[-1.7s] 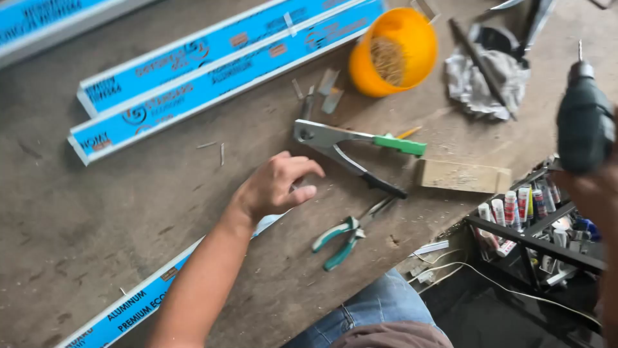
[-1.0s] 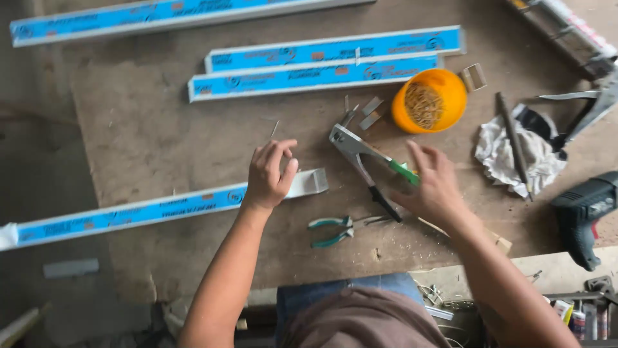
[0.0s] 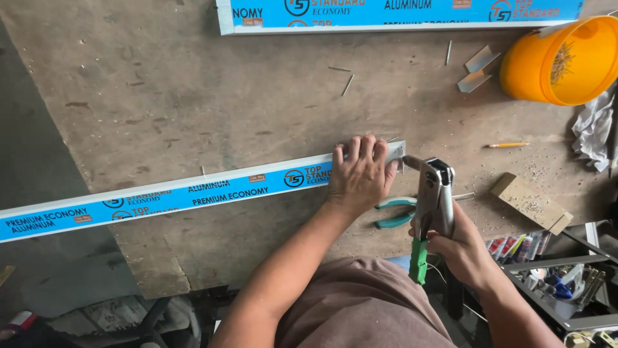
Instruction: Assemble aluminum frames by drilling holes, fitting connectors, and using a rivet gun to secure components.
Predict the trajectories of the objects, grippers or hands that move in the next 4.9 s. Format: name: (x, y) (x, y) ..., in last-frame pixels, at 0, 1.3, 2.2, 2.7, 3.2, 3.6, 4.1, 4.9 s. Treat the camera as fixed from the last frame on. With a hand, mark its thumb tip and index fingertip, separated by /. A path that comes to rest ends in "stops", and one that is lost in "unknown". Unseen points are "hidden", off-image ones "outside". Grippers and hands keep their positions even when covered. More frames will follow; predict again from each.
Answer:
green-handled rivet gun: (435, 217) (416, 210) (416, 209) (430, 208) (432, 208) (437, 205) (440, 211) (438, 211)
left hand: (397, 162)/(378, 146) (382, 173)/(373, 148) (420, 238)/(425, 239) (419, 228)/(427, 232) (419, 226)/(432, 240) (430, 217)/(450, 235) (433, 233)/(436, 217) (431, 207)/(445, 213)
right hand: (429, 246)/(420, 214) (396, 204)/(405, 221) (401, 227)/(416, 224) (420, 236)/(436, 229) (411, 214)/(431, 205) (417, 199)/(426, 214) (427, 234)/(453, 211) (415, 198)/(429, 217)

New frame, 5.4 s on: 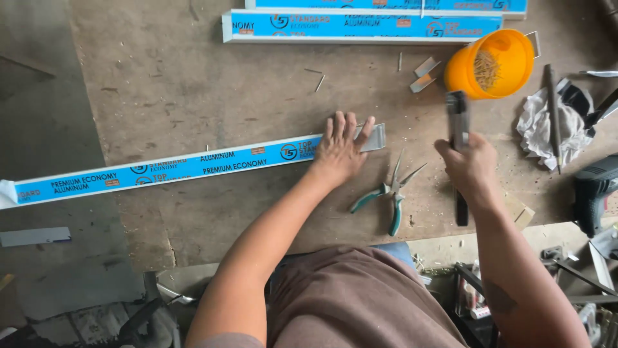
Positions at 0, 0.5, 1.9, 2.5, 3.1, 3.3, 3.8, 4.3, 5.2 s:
green-handled rivet gun: (460, 145) (460, 163) stops
long aluminum tube with blue film: (198, 164) (217, 178) (224, 288) (236, 293) (242, 287) (239, 286) (232, 286) (226, 276) (218, 278)
small aluminum angle bracket: (421, 83) (414, 84) outside outside outside outside outside outside outside
left hand: (366, 155)/(371, 117) (381, 204)/(378, 141) outside outside outside outside outside outside outside
right hand: (437, 145)/(446, 153) (426, 106)/(425, 92) outside outside outside outside outside outside outside/(451, 318)

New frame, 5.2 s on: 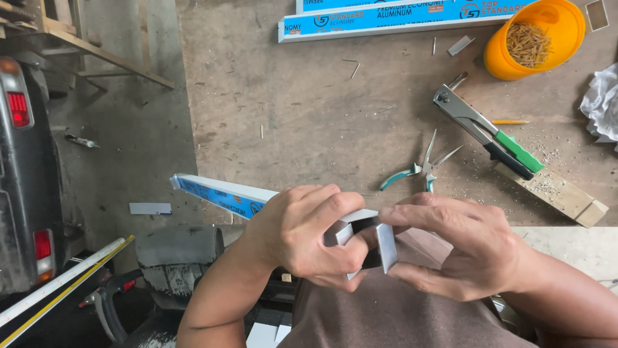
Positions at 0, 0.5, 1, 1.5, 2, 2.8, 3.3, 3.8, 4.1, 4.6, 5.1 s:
small aluminum angle bracket: (386, 247) (388, 249) (388, 249) (390, 248) (393, 248) (394, 250) (396, 249) (396, 249) (397, 253) stops
left hand: (359, 249)/(352, 244) (358, 248)/(354, 248) (365, 254)/(369, 243) (363, 252)/(367, 243) (363, 251)/(371, 241) (366, 250)/(379, 240) (364, 248)/(374, 241) (368, 251)/(377, 240) stops
right hand: (392, 271)/(394, 213) (401, 276)/(391, 217) (399, 277)/(384, 214) (397, 275)/(392, 215) (401, 274)/(399, 217) (403, 275)/(400, 221) (411, 282)/(395, 208) (403, 283)/(392, 218) (402, 274)/(390, 218) (410, 265)/(397, 221) (406, 272)/(393, 223)

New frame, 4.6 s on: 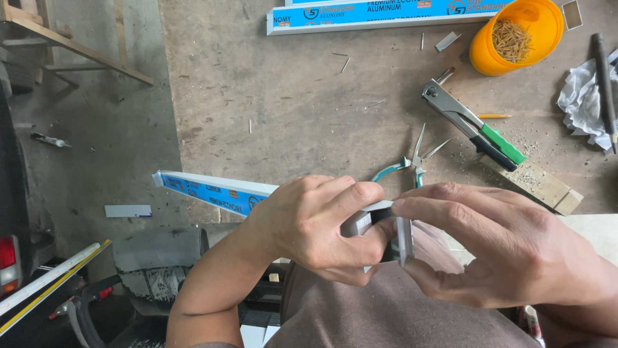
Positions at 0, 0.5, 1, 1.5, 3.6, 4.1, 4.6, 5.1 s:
long aluminum tube with blue film: (240, 196) (241, 195) (243, 193) (241, 194) hidden outside outside outside
small aluminum angle bracket: (404, 240) (402, 241) (406, 239) (405, 238) hidden outside outside outside
yellow pencil: (493, 116) (493, 116) (493, 116) (493, 116) (429, 111) (464, 304) (484, 287) outside
right hand: (414, 251)/(402, 206) (411, 258)/(399, 209) (418, 277)/(407, 203) (436, 262)/(447, 187) (407, 125)/(418, 129) (455, 336)/(453, 284) (464, 314)/(467, 283) outside

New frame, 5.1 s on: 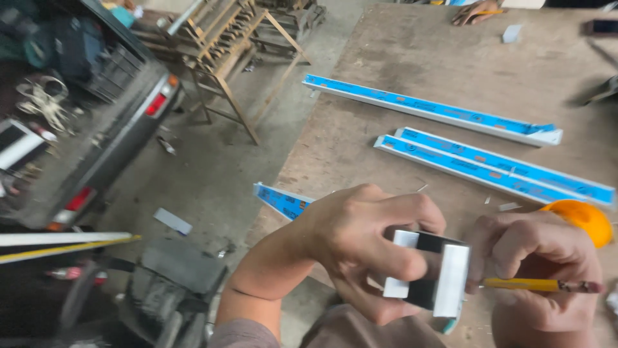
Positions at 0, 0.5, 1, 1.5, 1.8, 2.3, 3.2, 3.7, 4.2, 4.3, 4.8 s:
long aluminum tube with blue film: (299, 208) (318, 239) (309, 247) (306, 252) (300, 256) (302, 257) stops
small aluminum angle bracket: (451, 280) (312, 310) (304, 317) (299, 323) (289, 327) (289, 329) (294, 326) (297, 327) (294, 329) stops
yellow pencil: (536, 285) (453, 267) (437, 280) (441, 295) (440, 309) (447, 313) outside outside (353, 342) outside outside
left hand: (420, 302)/(402, 274) (313, 309)/(311, 253) (313, 284)/(321, 243) (324, 267)/(321, 250) (308, 267)/(318, 253) (308, 276)/(321, 255) (305, 272)/(324, 253) (309, 269)/(327, 255) (317, 268)/(325, 256) (312, 270)/(325, 257) (312, 274)/(326, 256)
right hand: (502, 293)/(507, 285) (410, 288)/(415, 273) (390, 297)/(396, 292) (391, 308)/(395, 306) (395, 316)/(393, 315) (396, 320)/(388, 317) outside outside outside/(391, 347) outside/(378, 339) outside/(363, 339)

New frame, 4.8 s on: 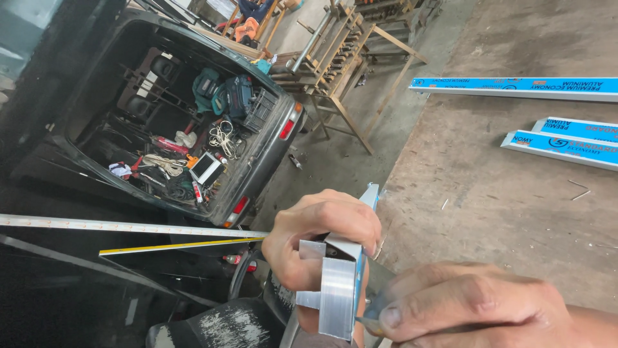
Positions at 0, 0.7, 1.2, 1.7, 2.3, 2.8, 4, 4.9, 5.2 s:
long aluminum tube with blue film: (352, 246) (353, 246) (358, 250) (356, 253) (355, 254) (355, 250) (361, 244) (440, 221) (498, 221)
small aluminum angle bracket: (337, 298) (336, 296) (341, 300) (336, 304) (336, 306) (337, 302) (347, 295) outside outside
yellow pencil: (375, 327) (373, 322) (377, 327) (379, 334) (372, 336) (371, 331) (464, 308) outside outside
left hand: (358, 260)/(369, 247) (356, 263)/(367, 246) (361, 268)/(374, 251) (354, 275)/(372, 251) (355, 274)/(371, 253) (360, 264)/(372, 251) (369, 254)/(375, 243) outside/(614, 278) outside
right hand: outside/(406, 326) outside/(407, 339) outside/(412, 344) outside/(415, 340) outside/(400, 341) outside/(404, 333) (441, 313)/(424, 306) unknown

